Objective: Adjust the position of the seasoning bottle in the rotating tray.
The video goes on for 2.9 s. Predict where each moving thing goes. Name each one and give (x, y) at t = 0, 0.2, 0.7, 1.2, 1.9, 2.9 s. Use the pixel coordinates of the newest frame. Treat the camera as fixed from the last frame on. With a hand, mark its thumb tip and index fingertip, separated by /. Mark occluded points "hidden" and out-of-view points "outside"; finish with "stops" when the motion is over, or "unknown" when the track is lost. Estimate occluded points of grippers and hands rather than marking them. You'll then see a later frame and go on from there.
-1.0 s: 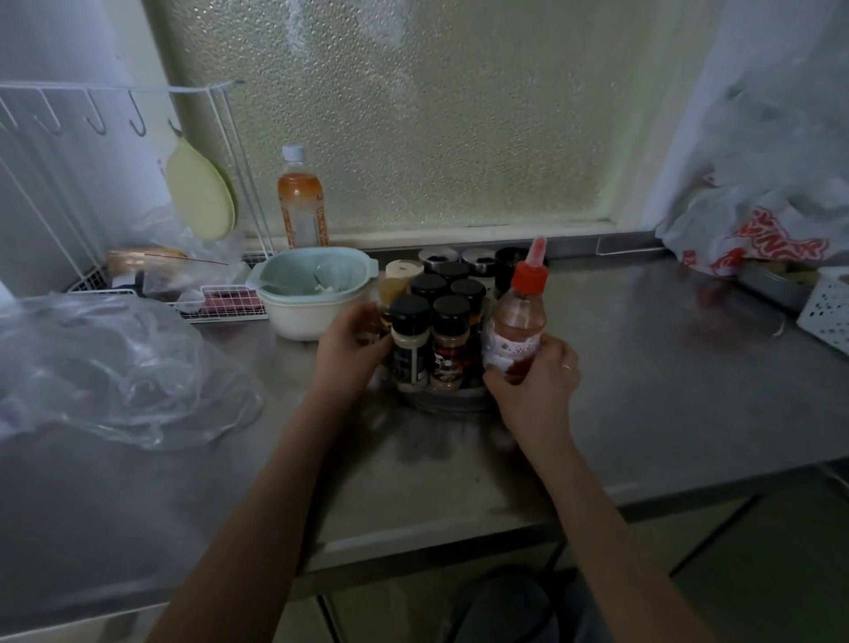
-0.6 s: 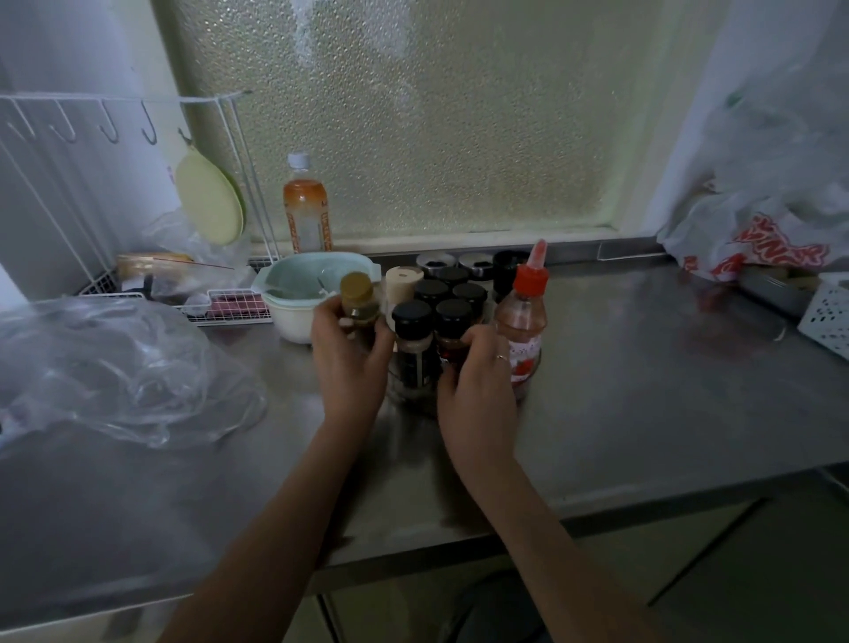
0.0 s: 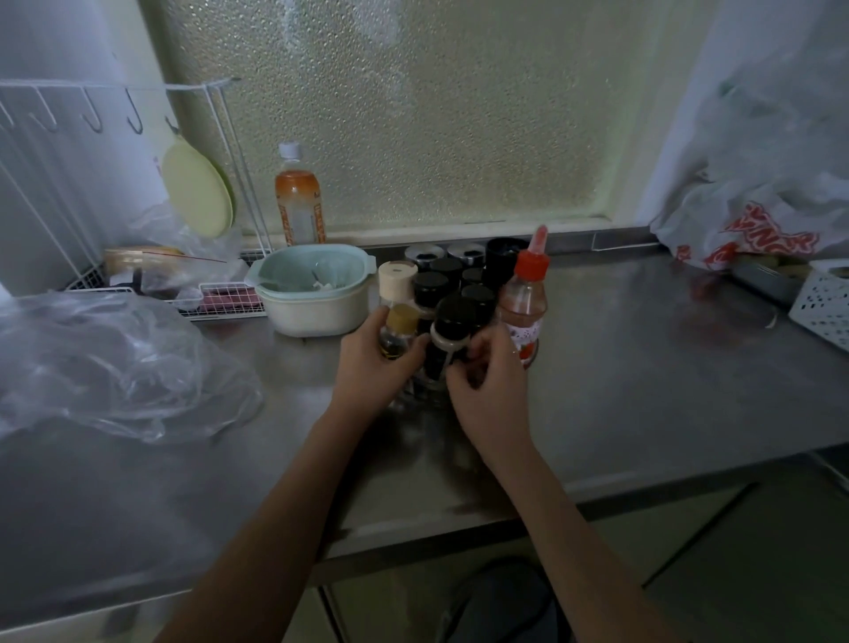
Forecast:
gold-capped seasoning bottle: (399, 339) (394, 341) (387, 333) (422, 316) (421, 328) (437, 296)
black-capped spice jar with dark label: (448, 341) (438, 334) (442, 332) (456, 336) (459, 334) (469, 302)
round rotating spice tray: (451, 365) (451, 365) (451, 365) (451, 365) (456, 362) (457, 322)
left hand: (425, 336)/(416, 326) (414, 339)/(405, 331) (415, 323)/(401, 320) (432, 321)/(407, 311) (441, 357)/(398, 320) (444, 344)/(440, 343)
right hand: (453, 360)/(467, 353) (431, 358)/(455, 340) (433, 357)/(455, 339) (457, 370)/(475, 359) (458, 364)/(477, 376) (462, 352)/(479, 349)

